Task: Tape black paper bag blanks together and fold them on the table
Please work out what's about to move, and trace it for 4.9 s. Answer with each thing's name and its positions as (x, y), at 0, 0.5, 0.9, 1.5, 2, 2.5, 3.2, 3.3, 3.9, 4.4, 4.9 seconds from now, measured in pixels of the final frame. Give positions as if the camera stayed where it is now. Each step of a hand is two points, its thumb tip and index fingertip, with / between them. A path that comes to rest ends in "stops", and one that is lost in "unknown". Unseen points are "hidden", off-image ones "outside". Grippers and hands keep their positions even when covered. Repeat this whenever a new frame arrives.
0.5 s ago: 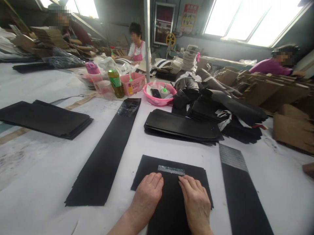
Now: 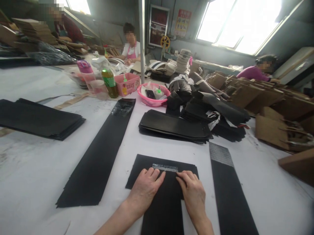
left hand: (156, 180)/(165, 172) (160, 173)/(161, 174) (161, 171)/(164, 163) (161, 171)/(164, 170) (162, 173)/(167, 168) (163, 174)/(169, 168) (164, 176)/(172, 169) (164, 176)/(172, 169) (163, 175)/(173, 170) (163, 175)/(174, 170) (162, 173)/(166, 170)
right hand: (180, 176)/(178, 175) (172, 169)/(169, 167) (172, 169)/(170, 168) (170, 169)/(168, 172) (171, 171)/(167, 170) (173, 172)/(169, 172) (178, 175)/(174, 172) (179, 175)/(175, 172) (182, 175)/(176, 172) (187, 176)/(177, 172) (170, 175)/(165, 168)

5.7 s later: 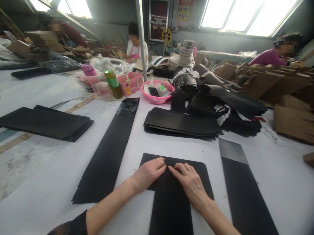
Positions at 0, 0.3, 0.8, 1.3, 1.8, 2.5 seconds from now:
left hand: (163, 169)/(166, 167) (161, 170)/(167, 167) (159, 170)/(166, 167) (156, 167)/(161, 167) (162, 175)/(169, 169) (161, 175)/(169, 169)
right hand: (177, 175)/(169, 166) (178, 174)/(169, 166) (178, 175)/(168, 166) (179, 176)/(169, 167) (180, 175)/(173, 168) (197, 177)/(189, 172)

